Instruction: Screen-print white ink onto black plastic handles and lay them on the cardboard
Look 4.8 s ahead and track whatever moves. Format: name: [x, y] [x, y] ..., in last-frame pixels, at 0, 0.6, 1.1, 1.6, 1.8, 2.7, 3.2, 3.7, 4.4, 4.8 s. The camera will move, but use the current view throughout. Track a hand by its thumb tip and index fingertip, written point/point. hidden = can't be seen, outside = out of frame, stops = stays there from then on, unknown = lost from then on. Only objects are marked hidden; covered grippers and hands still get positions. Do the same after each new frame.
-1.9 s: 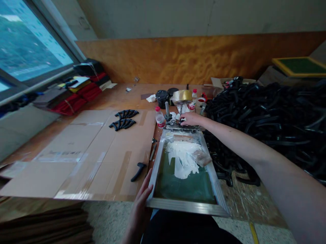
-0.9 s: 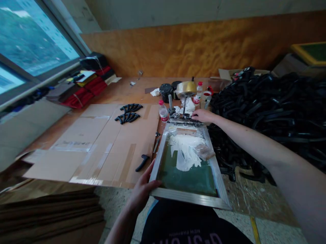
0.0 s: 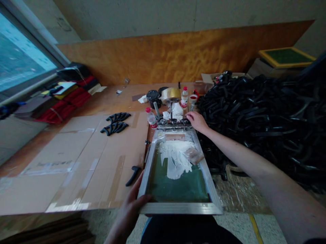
aluminium screen-printing frame with green mesh: [178, 167] [178, 166] [180, 166] [186, 165] [186, 166] [181, 164] stops
left hand: [151, 193]/[143, 173] [151, 191]/[143, 171] [152, 191]/[143, 170] [156, 190]/[150, 169] [158, 189]/[152, 168] [158, 189]/[151, 171] [160, 189]/[154, 173] stops
right hand: [188, 117]/[185, 116] [193, 130]/[192, 129] [194, 129]/[192, 129] [198, 129]/[196, 128] [199, 130]/[197, 128] [182, 122]/[179, 119] [171, 127]/[173, 123] [171, 127]/[173, 124] [170, 127]/[172, 123] [169, 124]/[175, 123]

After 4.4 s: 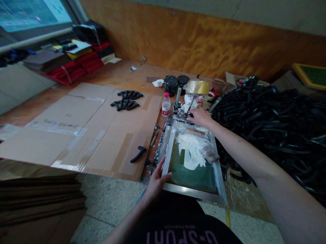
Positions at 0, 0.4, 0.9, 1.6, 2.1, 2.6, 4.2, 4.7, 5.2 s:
aluminium screen-printing frame with green mesh: [193, 155] [192, 156] [192, 156] [192, 155] [192, 157] [209, 142] hidden [190, 155] [190, 154]
left hand: [172, 173]/[164, 157] [171, 174]/[164, 157] [171, 173]/[164, 157] [171, 172]/[164, 156] [171, 170]/[163, 156] [164, 130]/[178, 133] unknown
right hand: [188, 118]/[189, 114] [187, 114]/[192, 115] [187, 115]/[191, 115] [186, 115]/[190, 116] [217, 122]/[214, 120] [214, 159]/[213, 153] [221, 149]/[215, 149] [220, 149]/[216, 149] [227, 163]/[225, 160]

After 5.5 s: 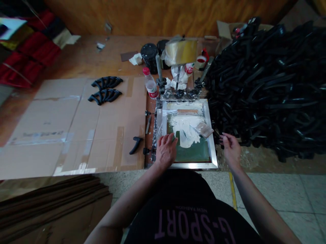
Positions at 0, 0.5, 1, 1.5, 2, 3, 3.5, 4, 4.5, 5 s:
left hand: [174, 148]/[178, 140] [176, 145]/[178, 138] [176, 143]/[179, 135] [176, 148]/[179, 140] [176, 148]/[179, 142] [166, 148]/[169, 141] [175, 147]/[178, 140] [176, 144]/[178, 137] [177, 144]/[178, 137] [176, 146]/[178, 140]
right hand: [225, 137]/[223, 134] [226, 138]/[224, 134] [224, 138]/[222, 134] [224, 138]/[222, 134] [223, 137]/[222, 133] [212, 138]/[203, 130] [216, 140]/[205, 130] [215, 138]/[205, 130] [214, 138]/[204, 131] [182, 144]/[180, 138]

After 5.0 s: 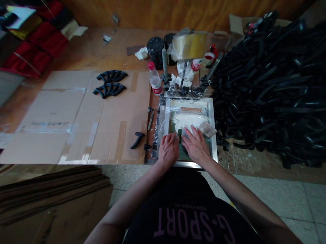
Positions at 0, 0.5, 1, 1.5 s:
left hand: [177, 144]/[180, 138] [177, 144]/[180, 138] [163, 146]/[162, 137] [165, 149]/[161, 137]
right hand: [183, 143]/[182, 137] [182, 141]/[179, 137] [212, 139]/[204, 131] [218, 135]/[211, 126]

